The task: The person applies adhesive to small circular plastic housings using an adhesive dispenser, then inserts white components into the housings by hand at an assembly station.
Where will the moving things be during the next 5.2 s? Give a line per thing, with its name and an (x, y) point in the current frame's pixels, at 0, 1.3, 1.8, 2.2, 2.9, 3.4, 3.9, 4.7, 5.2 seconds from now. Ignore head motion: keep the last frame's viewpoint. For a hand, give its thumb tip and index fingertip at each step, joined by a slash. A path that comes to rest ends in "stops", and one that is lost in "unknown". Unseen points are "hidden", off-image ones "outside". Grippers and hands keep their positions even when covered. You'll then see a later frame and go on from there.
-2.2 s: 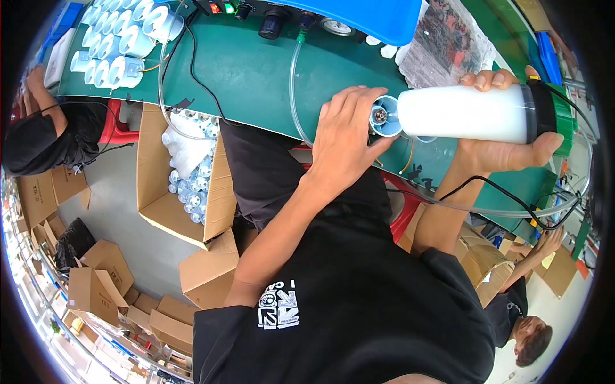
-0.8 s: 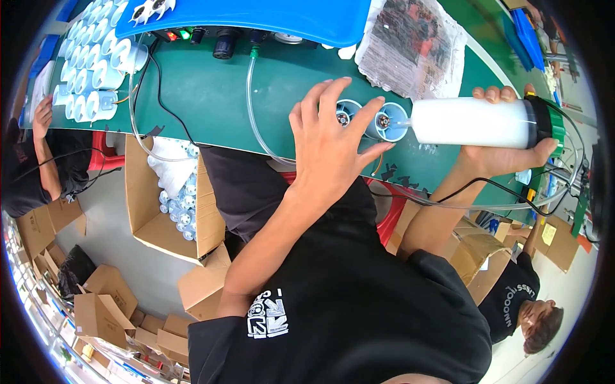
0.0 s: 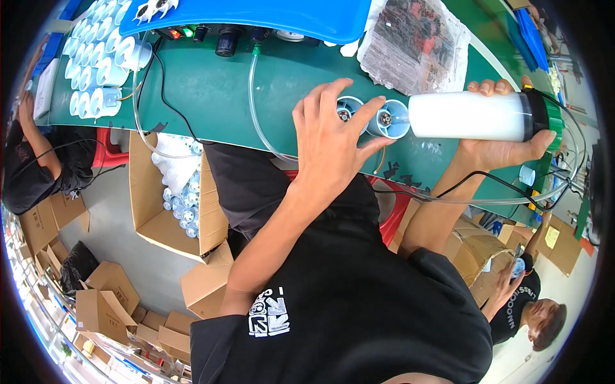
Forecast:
white adhesive dispenser with green cap: (480, 115) (482, 117) (504, 130) (480, 133) (480, 141) (480, 147) stops
light blue plastic housing: (348, 111) hidden (351, 114) (346, 116) (345, 111) (335, 105) (331, 121) (325, 129) (219, 94)
white plastic impeller: hidden hidden hidden outside outside (249, 2) (330, 114) (331, 130) (217, 92)
right hand: (551, 155)/(520, 78) (552, 156)/(520, 76) (561, 163)/(538, 98) (466, 114)/(490, 112) outside (303, 24)/(292, 16) (348, 106)/(350, 109) (349, 125)/(343, 111) (345, 21)/(371, 48)

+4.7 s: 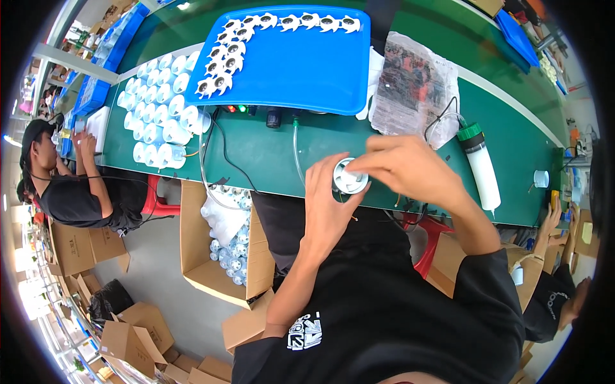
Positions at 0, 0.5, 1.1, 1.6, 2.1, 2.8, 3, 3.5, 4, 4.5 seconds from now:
light blue plastic housing: (350, 178) (269, 157) (257, 151) stops
light blue plastic housing: (394, 161) (394, 161) (394, 161) (388, 155) (376, 166) (377, 165) (377, 165) (379, 167) (380, 168) (280, 165)
white plastic impeller: (350, 176) (267, 155) (253, 149) stops
white plastic impeller: (289, 22) (289, 22) (325, 42) (374, 78) (379, 161) (378, 161) (382, 161) (386, 163) (379, 167) (279, 164)
left hand: (361, 187)/(345, 156) (291, 161)/(260, 141) (383, 179)/(355, 142) (395, 172)/(381, 137) (383, 179)/(371, 147) unknown
right hand: (363, 171)/(358, 162) (348, 99)/(370, 113) (295, 40)/(293, 36) (389, 102)/(390, 96) (387, 158)/(391, 158) (383, 154)/(386, 155) (394, 152)/(395, 154) (386, 153)/(398, 168) (422, 147)/(422, 169) (424, 148)/(425, 166)

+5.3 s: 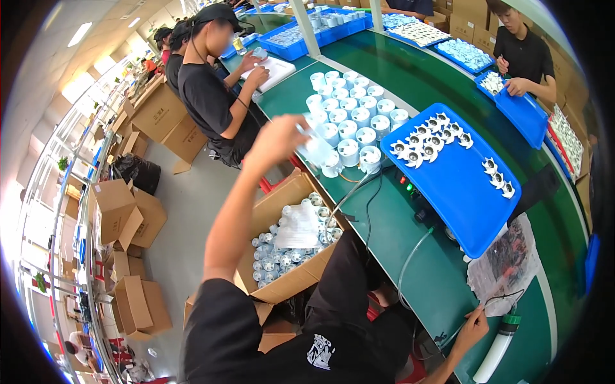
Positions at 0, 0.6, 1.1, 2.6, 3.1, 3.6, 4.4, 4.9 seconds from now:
white adhesive dispenser with green cap: (497, 349) (497, 349) (497, 349) (497, 349) (497, 349) (497, 349) (517, 286) (500, 289)
light blue plastic housing: (309, 131) (299, 98) hidden hidden hidden hidden hidden hidden
light blue plastic housing: (322, 154) (302, 110) hidden hidden hidden hidden hidden hidden
light blue plastic housing: hidden hidden hidden (502, 307) (431, 287) (434, 280) (443, 286) (446, 286)
light blue plastic housing: hidden hidden hidden (525, 302) (463, 294) (461, 301) stops
left hand: (310, 142)/(308, 134) (293, 102)/(294, 91) (398, 220)/(391, 231) (437, 325)/(453, 288) (424, 300)/(442, 273) (433, 299)/(445, 258) (439, 296)/(449, 268) (440, 298)/(451, 271)
right hand: (481, 306)/(470, 321) (476, 311)/(465, 324) (467, 305)/(460, 316) (520, 307)/(524, 314) (453, 312)/(455, 308) (486, 319)/(504, 313) (558, 313)/(551, 250) (537, 325)/(536, 260)

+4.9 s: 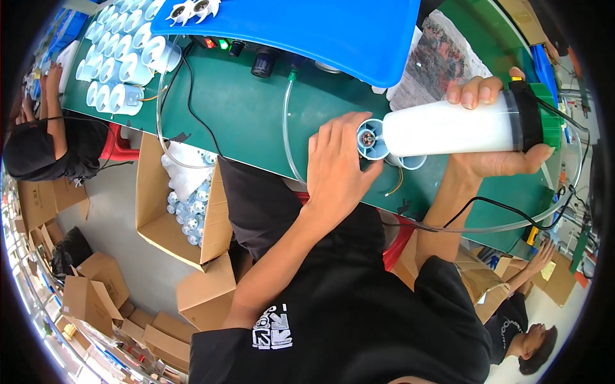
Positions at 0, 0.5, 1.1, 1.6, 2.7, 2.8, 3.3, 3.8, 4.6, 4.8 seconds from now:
white adhesive dispenser with green cap: (466, 123) (469, 128) (467, 128) (502, 146) (494, 134) (493, 134) (494, 134) (493, 135) (529, 180) (514, 203)
left hand: (374, 157)/(366, 117) (373, 157)/(367, 118) (372, 156)/(367, 118) (381, 168)/(376, 113) (392, 170)/(396, 133) (393, 170)/(396, 133) unknown
right hand: (552, 180)/(514, 72) (554, 183)/(502, 96) (555, 190)/(515, 81) (569, 194)/(544, 108) (563, 166)/(527, 99) (564, 168)/(528, 102) (563, 175)/(529, 105) (564, 173)/(529, 104) (577, 210)/(558, 150) (525, 170)/(526, 165)

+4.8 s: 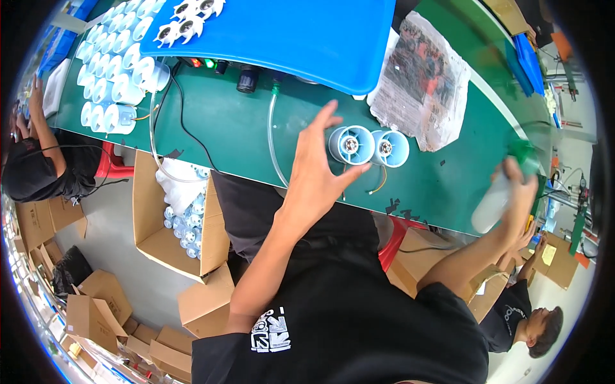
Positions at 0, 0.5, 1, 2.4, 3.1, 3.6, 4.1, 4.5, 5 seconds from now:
white adhesive dispenser with green cap: (502, 192) (467, 180) stops
light blue plastic housing: (352, 145) (359, 146) (355, 149) (338, 156) (236, 113) (223, 112) stops
light blue plastic housing: (390, 149) (390, 149) (390, 149) (390, 149) (390, 149) (390, 149) (375, 148) (378, 156) (374, 151)
white plastic impeller: hidden outside outside (339, 155) (234, 112) (219, 110) stops
white plastic impeller: hidden outside outside outside outside outside (443, 90) (385, 156) (380, 153)
left hand: (364, 167)/(334, 104) (364, 161)/(353, 124) (361, 162)/(348, 129) (350, 167)/(332, 127) (258, 120)/(221, 92) (391, 180)/(367, 121) (381, 164)/(369, 126) (380, 169)/(373, 132) (377, 167)/(369, 131)
right hand: (511, 158)/(512, 153) (455, 100)/(474, 89) outside (354, 140)/(357, 137) (355, 7)/(368, 29) (340, 5)/outside (424, 102)/(428, 99) (392, 147)/(393, 146) (413, 137)/(416, 164)

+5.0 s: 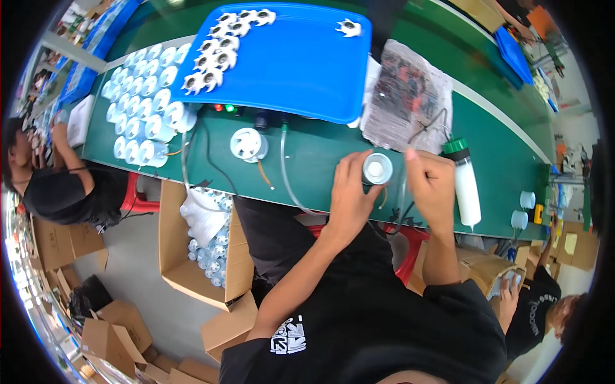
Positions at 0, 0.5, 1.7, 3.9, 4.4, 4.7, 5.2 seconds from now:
light blue plastic housing: (249, 145) (249, 145) (176, 143) hidden hidden hidden hidden
light blue plastic housing: (377, 170) (249, 184) (182, 175) hidden hidden hidden hidden
light blue plastic housing: (528, 200) (528, 200) (528, 200) (528, 200) (498, 187) (469, 176) (382, 151)
light blue plastic housing: (519, 220) (519, 220) (519, 220) (519, 220) (487, 207) (458, 196) (389, 174)
white plastic impeller: (377, 168) (248, 182) hidden hidden hidden hidden hidden
left hand: (383, 185)/(371, 154) (265, 193)/(237, 169) (169, 167)/(168, 155) (259, 149)/(269, 170) (300, 156)/(307, 166) (289, 146)/(295, 158) (405, 214)/(378, 169)
right hand: (405, 152)/(412, 176) (429, 172)/(426, 192) (424, 167)/(423, 186) (530, 227)/(537, 209) (487, 126)/(486, 120) unknown

